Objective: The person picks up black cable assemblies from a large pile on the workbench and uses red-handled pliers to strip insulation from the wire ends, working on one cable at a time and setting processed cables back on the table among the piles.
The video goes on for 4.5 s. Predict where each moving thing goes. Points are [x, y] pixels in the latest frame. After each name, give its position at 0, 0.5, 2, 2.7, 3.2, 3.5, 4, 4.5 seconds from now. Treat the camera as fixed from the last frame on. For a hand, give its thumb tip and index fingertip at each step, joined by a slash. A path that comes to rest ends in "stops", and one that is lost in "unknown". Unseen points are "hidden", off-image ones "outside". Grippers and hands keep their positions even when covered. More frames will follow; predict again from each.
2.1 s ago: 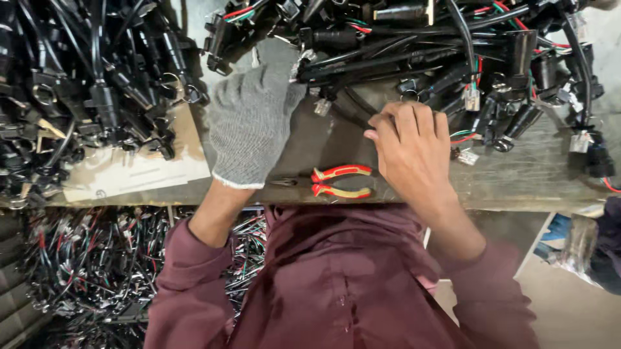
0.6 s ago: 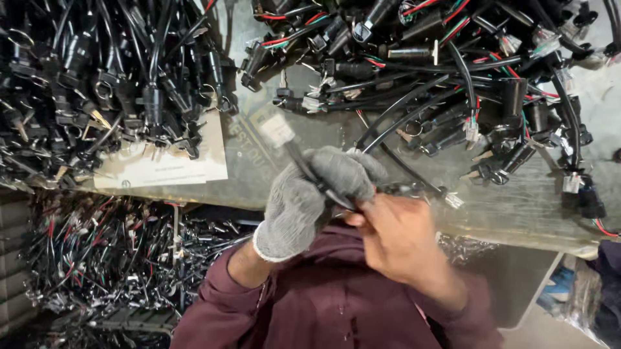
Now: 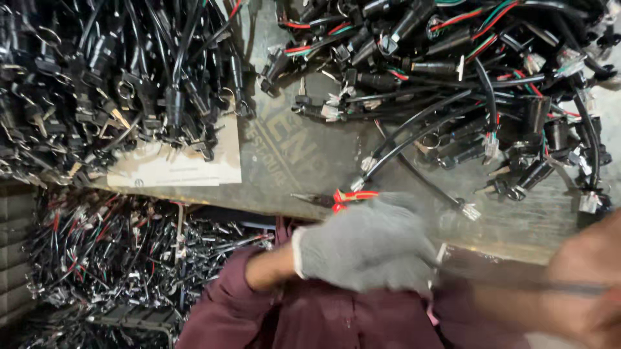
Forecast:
red and yellow pliers: [342, 201] hidden hidden hidden [347, 215] [450, 205] [406, 204] [405, 208]
black cable assembly with key switch: [475, 281] [288, 172] [315, 155] [352, 129] [234, 127] [429, 148] [448, 154] [442, 144]
left hand: [405, 279]/[424, 259] [356, 186]/[356, 162] [369, 224]/[376, 196] [361, 213]/[374, 190] [284, 194]/[280, 170] [360, 213]/[376, 199] [363, 232]/[364, 205] [380, 223]/[375, 175]
right hand: [596, 270]/[603, 257] [370, 209]/[377, 185] [373, 220]/[357, 211] [358, 216]/[373, 193] [338, 232]/[349, 198] [406, 210]/[403, 205] [390, 196]/[402, 184] [383, 211]/[394, 189]

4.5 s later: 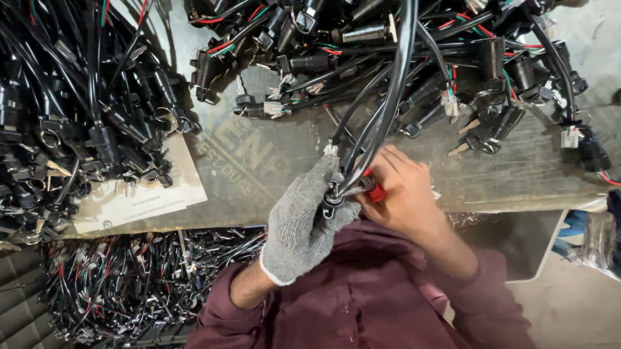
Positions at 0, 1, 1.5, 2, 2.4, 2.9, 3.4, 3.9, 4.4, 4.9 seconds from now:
red and yellow pliers: [371, 189] [376, 199] [385, 173] stops
black cable assembly with key switch: [388, 116] [412, 154] [94, 91] [112, 38] [112, 38] [112, 38] [112, 38] hidden hidden hidden
black cable assembly with key switch: hidden hidden hidden hidden [430, 133] [303, 258] [383, 253] [455, 195] [286, 176] [316, 108]
left hand: [350, 210]/[330, 164] [345, 242]/[355, 180] [152, 152]/[75, 127] [327, 170]/[310, 130] [376, 224]/[377, 193] [301, 188]/[324, 178] [383, 287]/[384, 260] [360, 235]/[373, 222] [364, 191]/[355, 171] [363, 198]/[357, 161]
right hand: [358, 192]/[362, 168] [354, 187]/[360, 175] [408, 91]/[429, 60] unknown

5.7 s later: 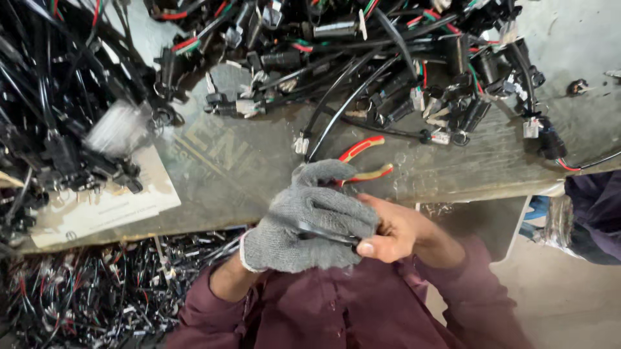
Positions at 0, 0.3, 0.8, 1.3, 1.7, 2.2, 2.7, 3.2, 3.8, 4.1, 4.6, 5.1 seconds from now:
red and yellow pliers: [351, 167] [351, 167] [348, 172] [345, 188] [347, 183] [354, 187] [348, 191] [348, 185] [358, 153] stops
black cable assembly with key switch: [286, 221] [321, 107] [337, 102] [391, 132] [377, 122] [388, 115] [396, 174] [392, 138] [55, 37] stops
black cable assembly with key switch: hidden hidden hidden hidden hidden hidden hidden hidden outside [384, 116] [281, 315] [305, 202]
left hand: [348, 262]/[356, 244] [343, 199]/[348, 174] [299, 188]/[306, 169] [318, 223]/[311, 176] [327, 212]/[309, 158] [312, 202]/[315, 166] [339, 246]/[344, 181] [325, 204]/[316, 151] [261, 164]/[214, 111] [355, 203]/[351, 159] [319, 208]/[330, 193] [328, 262]/[337, 219]
right hand: [359, 237]/[324, 207] [350, 194]/[343, 166] [346, 187]/[362, 155] [330, 178]/[342, 165] [340, 190]/[339, 163] [344, 196]/[357, 178] [327, 190]/[339, 176] [346, 188]/[352, 166] [430, 7]/[418, 8] [388, 140]/[395, 115] [302, 307]/[293, 294] [343, 239]/[340, 203]

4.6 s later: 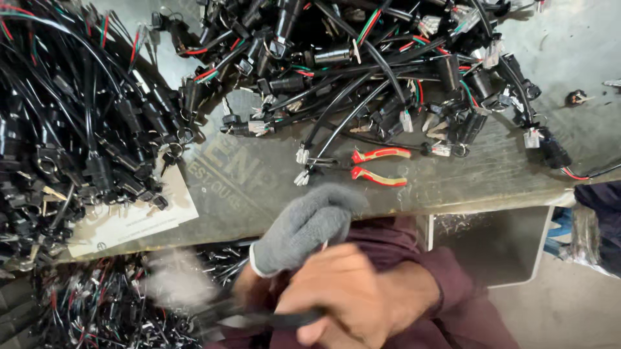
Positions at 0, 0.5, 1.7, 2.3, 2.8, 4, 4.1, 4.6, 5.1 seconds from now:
red and yellow pliers: [361, 165] [361, 165] [361, 165] [361, 165] [361, 165] [401, 183] [362, 191] [348, 192] [352, 211]
black cable assembly with key switch: [286, 318] [307, 211] [259, 208] [275, 146] [269, 184] [364, 129] [376, 137] [371, 152] [379, 136]
left hand: [323, 218]/[334, 204] [329, 265]/[337, 225] [321, 211]/[307, 188] [330, 202]/[302, 161] [333, 241]/[333, 221] [335, 220]/[331, 187] [341, 233]/[332, 189] [330, 234]/[312, 171] [330, 227]/[311, 184]
right hand: [306, 310]/[297, 297] [340, 242]/[339, 210] [337, 203]/[332, 173] [344, 196]/[340, 178] [338, 229]/[310, 203] [358, 193]/[357, 178] [352, 191]/[350, 178] [336, 198]/[343, 180] [350, 211]/[352, 193]

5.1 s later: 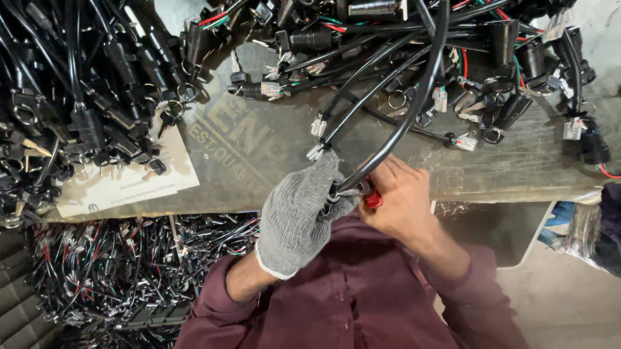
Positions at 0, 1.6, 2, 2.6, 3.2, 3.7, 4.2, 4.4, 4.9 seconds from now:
red and yellow pliers: [369, 192] [370, 160] stops
black cable assembly with key switch: [412, 111] [105, 37] hidden hidden hidden hidden hidden hidden hidden
black cable assembly with key switch: hidden hidden outside [467, 97] [269, 189] [421, 222] [311, 108] [256, 161] [236, 185]
left hand: [344, 207]/[330, 160] [214, 130]/[127, 90] [309, 171]/[268, 131] [324, 184]/[331, 159] [299, 181]/[310, 154] [412, 259]/[399, 208] [308, 177]/[322, 150] [321, 162]/[318, 149] [334, 189]/[319, 162]

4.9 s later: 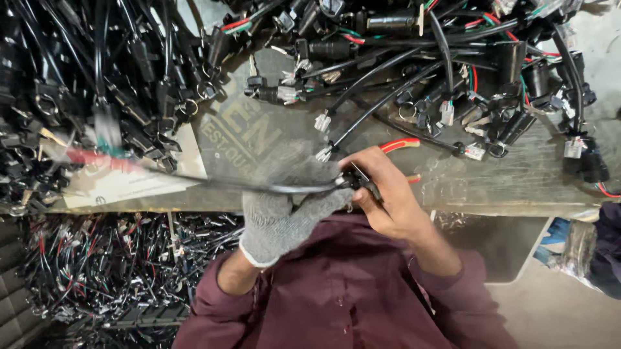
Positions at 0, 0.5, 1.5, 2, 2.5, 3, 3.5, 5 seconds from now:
black cable assembly with key switch: [247, 186] [360, 105] [384, 179] hidden hidden hidden hidden hidden
black cable assembly with key switch: hidden hidden hidden hidden outside [404, 147] [318, 228] [287, 185]
left hand: [345, 194]/[331, 167] [356, 172]/[367, 146] [352, 206]/[357, 177] [350, 207]/[357, 182] [336, 189]/[330, 161] [348, 211]/[366, 197] [280, 180]/[304, 154] [338, 200]/[339, 173]
right hand: [354, 191]/[351, 162] [352, 195]/[345, 173] [426, 187]/[426, 170] unknown

